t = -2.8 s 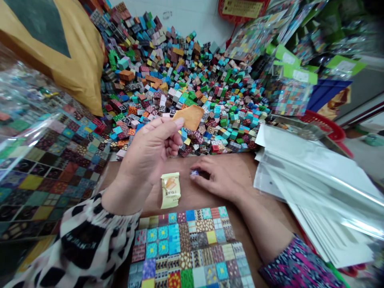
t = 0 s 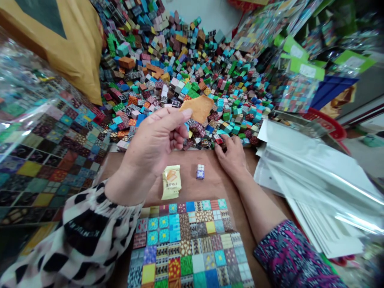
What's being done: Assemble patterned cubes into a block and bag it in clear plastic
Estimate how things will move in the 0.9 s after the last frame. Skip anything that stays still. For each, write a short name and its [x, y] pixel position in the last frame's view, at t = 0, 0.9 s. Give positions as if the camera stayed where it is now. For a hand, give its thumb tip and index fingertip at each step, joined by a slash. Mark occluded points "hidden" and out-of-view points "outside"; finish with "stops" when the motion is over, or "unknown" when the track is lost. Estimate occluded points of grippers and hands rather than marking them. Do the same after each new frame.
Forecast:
golden biscuit: [199, 109] [211, 127]
red, white and brown cube cluster: [219, 141] [211, 154]
left hand: [190, 113]/[183, 122] [204, 130]/[195, 137]
right hand: [216, 144]/[219, 136] [210, 154]/[209, 151]

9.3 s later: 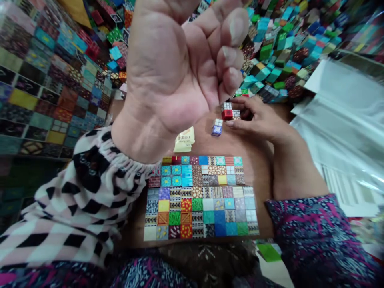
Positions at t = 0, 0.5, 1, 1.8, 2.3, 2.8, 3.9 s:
purple and white cube pair: [218, 126] [218, 126] [218, 126] [218, 126] [216, 126] [214, 134] [206, 175]
red, white and brown cube cluster: [231, 111] [230, 112] [228, 112] [229, 121] [226, 129] [224, 135] [219, 174]
left hand: [157, 48]/[281, 3] outside outside outside outside outside outside
right hand: [225, 126]/[229, 102] [229, 129]/[229, 101] [225, 123]/[226, 104] [224, 129]/[227, 115] [216, 138]/[220, 119] [217, 144]/[212, 132] [215, 189]/[204, 168]

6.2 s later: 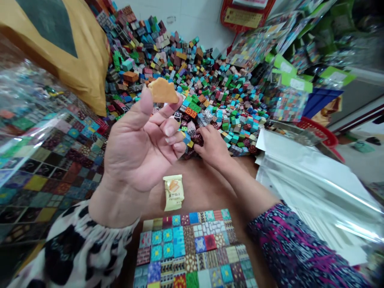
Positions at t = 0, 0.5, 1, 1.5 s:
maroon patterned cube cluster: [197, 139] [210, 180] stops
right hand: [197, 145]/[195, 134] [205, 181]/[206, 176] [216, 187]/[213, 165] [223, 172]/[221, 161]

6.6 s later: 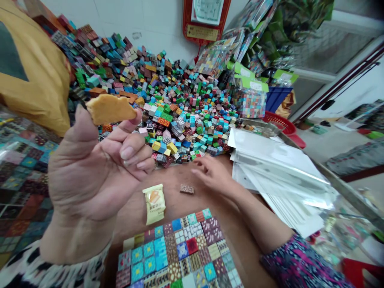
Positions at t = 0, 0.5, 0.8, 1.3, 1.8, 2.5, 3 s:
golden biscuit: hidden hidden hidden [125, 113] [128, 117] [133, 119] [133, 119]
brown speckled cube pair: [187, 189] [187, 189] [187, 189] [187, 189] [188, 190] [190, 181] [189, 184]
gray patterned cube pair: hidden [211, 150] [212, 152] [189, 182] [191, 183] [196, 177] [196, 181]
right hand: [193, 171]/[192, 163] [209, 152]/[209, 150] [205, 158]/[205, 155] [188, 179]/[186, 175] [186, 193]/[182, 180] [195, 189]/[186, 175] [191, 194]/[187, 180]

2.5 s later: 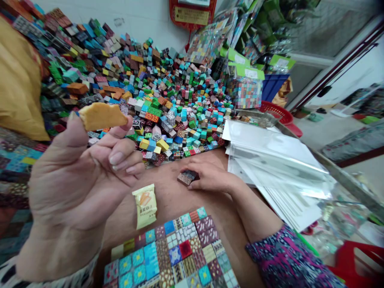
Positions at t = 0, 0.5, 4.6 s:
brown speckled cube pair: [184, 179] [183, 183] [185, 190]
gray patterned cube pair: [190, 174] [190, 179] [187, 182]
left hand: [75, 118]/[119, 122] [74, 110]/[109, 113] unknown
right hand: [189, 188]/[179, 174] [185, 193]/[180, 178] [218, 206]/[217, 207]

